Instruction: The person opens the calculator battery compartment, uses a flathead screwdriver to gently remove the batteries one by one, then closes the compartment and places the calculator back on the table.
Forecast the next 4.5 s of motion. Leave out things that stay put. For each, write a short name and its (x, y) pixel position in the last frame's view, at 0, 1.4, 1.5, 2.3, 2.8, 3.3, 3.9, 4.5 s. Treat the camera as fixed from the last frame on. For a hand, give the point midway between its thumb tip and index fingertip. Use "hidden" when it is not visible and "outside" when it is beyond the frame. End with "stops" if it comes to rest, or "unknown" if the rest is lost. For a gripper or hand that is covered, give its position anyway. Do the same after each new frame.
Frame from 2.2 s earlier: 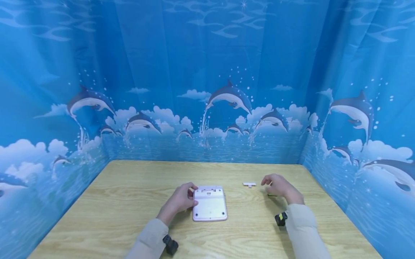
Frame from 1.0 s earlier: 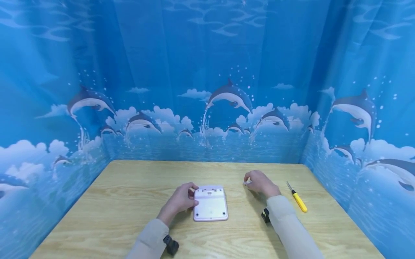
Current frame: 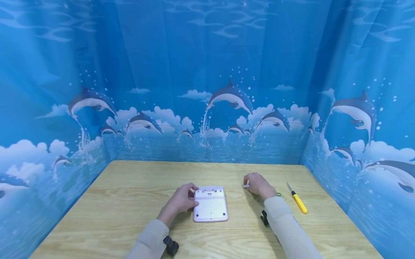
small white battery cover: (246, 186) (241, 185) (240, 185) (233, 185) (229, 186) (224, 188) (217, 187) (210, 187)
right hand: (245, 188) (239, 186) (238, 186) (231, 187) (227, 188) (223, 189) (217, 188) (211, 188)

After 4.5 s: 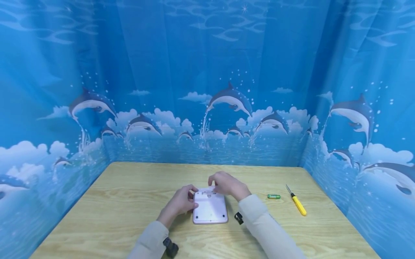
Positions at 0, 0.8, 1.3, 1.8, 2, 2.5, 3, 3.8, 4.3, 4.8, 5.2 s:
right hand: (211, 189) (206, 192) stops

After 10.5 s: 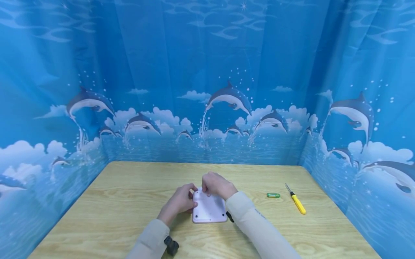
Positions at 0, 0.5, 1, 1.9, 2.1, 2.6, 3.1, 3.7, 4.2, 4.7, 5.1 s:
pink and white calculator: (209, 205) (209, 208) (210, 208) (210, 208) (210, 208) (209, 207) (210, 205) (211, 204) (210, 202) (208, 197) (207, 194)
small white battery cover: (205, 191) (207, 192) (209, 193) (210, 193) (209, 193) (210, 192) (210, 191) (211, 190) (213, 189) (214, 184) (215, 183)
left hand: (197, 199) (198, 200) (198, 200) (198, 201) (197, 200) (196, 200) (196, 202) (198, 207) (199, 201) (199, 192) (200, 189)
right hand: (205, 193) (210, 190) (211, 187) (218, 197) stops

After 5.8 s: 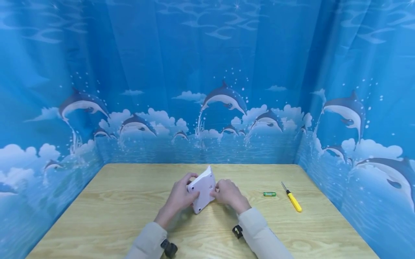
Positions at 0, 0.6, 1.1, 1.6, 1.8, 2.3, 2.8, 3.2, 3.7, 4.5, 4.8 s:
pink and white calculator: (203, 191) (204, 190) (205, 189) (207, 187) (208, 187) (209, 188) (211, 191) (210, 194) (207, 197) (205, 203) (206, 208)
left hand: (198, 186) (199, 186) (201, 187) (203, 189) (204, 190) (208, 195) (213, 200) (212, 200) (191, 187) (188, 192) (189, 195)
right hand: (213, 195) (214, 176) (215, 171) (215, 173) (215, 172) (216, 174) (218, 175) (219, 177) (215, 177) (213, 185) (213, 190)

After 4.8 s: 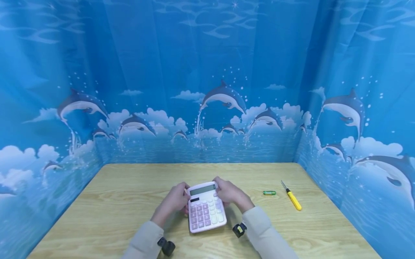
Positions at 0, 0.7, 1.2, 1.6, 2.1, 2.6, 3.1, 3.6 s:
pink and white calculator: (206, 207) (207, 214) (206, 214) (206, 213) (206, 214) (202, 210) (192, 202) (186, 196)
left hand: (189, 195) (192, 200) (192, 199) (190, 200) (190, 202) (185, 198) (175, 192) (169, 187)
right hand: (213, 189) (213, 198) (214, 199) (217, 198) (218, 202) (214, 197) (204, 189) (198, 184)

